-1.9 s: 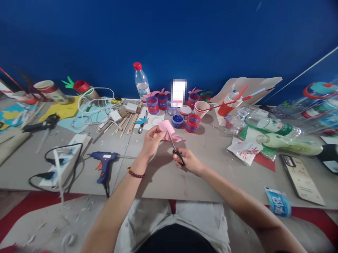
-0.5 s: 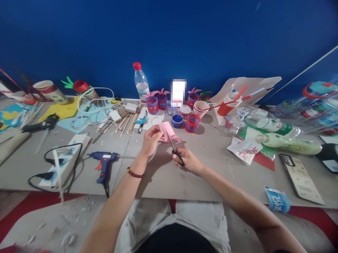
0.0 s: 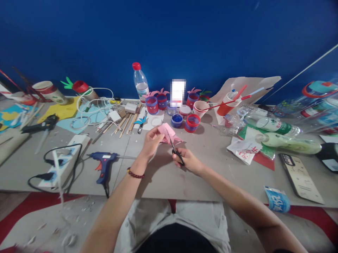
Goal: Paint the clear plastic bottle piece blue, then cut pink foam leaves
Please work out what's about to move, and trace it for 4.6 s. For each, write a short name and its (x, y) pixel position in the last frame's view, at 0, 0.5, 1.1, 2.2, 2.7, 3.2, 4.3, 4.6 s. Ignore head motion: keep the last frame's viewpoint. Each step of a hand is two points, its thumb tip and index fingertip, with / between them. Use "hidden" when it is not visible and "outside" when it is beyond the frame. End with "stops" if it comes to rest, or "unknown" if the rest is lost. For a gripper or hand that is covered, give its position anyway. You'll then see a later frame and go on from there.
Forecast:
right hand: (170, 155)/(174, 158) (171, 154)/(175, 157) (171, 155)/(175, 158) (171, 154)/(176, 157) (172, 155)/(176, 156) (173, 154)/(177, 156) (175, 151)/(177, 155) (176, 151)/(178, 155)

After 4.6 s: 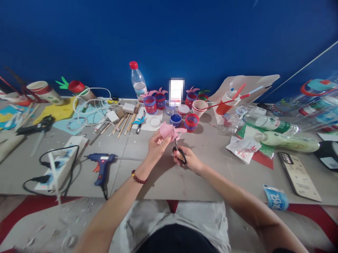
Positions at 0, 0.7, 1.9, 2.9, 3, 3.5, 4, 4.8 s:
left hand: (172, 135)/(173, 133) (171, 136)/(172, 137) (169, 137)/(170, 138) (168, 138)/(168, 137) (168, 138)/(169, 138) (169, 140)/(171, 141) stops

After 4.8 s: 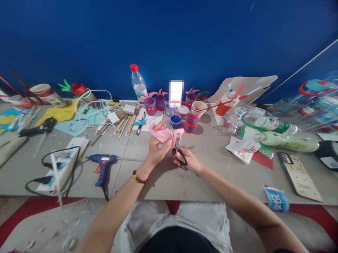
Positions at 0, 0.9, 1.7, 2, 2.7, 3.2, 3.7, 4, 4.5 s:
left hand: (170, 139)/(171, 141) (170, 139)/(171, 140) (167, 137)/(168, 132) (167, 137)/(167, 130) (166, 135)/(167, 132) (165, 134)/(167, 133) (164, 134)/(166, 131) (164, 133)/(165, 130) (164, 133)/(162, 136)

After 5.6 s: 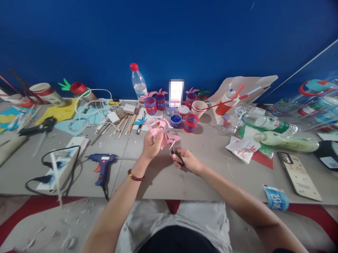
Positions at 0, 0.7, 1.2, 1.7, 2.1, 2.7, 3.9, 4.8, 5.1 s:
left hand: (164, 132)/(165, 131) (166, 133)/(164, 139) (168, 134)/(163, 142) (168, 135)/(164, 143) (169, 135)/(168, 140) (170, 136)/(167, 140) (168, 135)/(167, 138) stops

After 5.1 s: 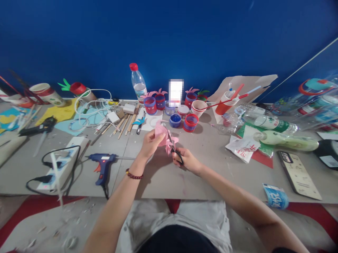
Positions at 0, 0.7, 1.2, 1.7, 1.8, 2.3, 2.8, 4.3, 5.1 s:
pink foam sheet: (163, 135) (163, 132) (163, 131) (163, 131) (163, 130) (166, 128) (165, 128) (168, 129) (168, 130)
left hand: (166, 134)/(165, 137) (164, 133)/(165, 133) (162, 130)/(162, 132) (169, 137)/(166, 138) (167, 136)/(165, 137) (162, 130)/(159, 131) (161, 129)/(160, 132) (165, 130)/(162, 133) (169, 132)/(165, 134)

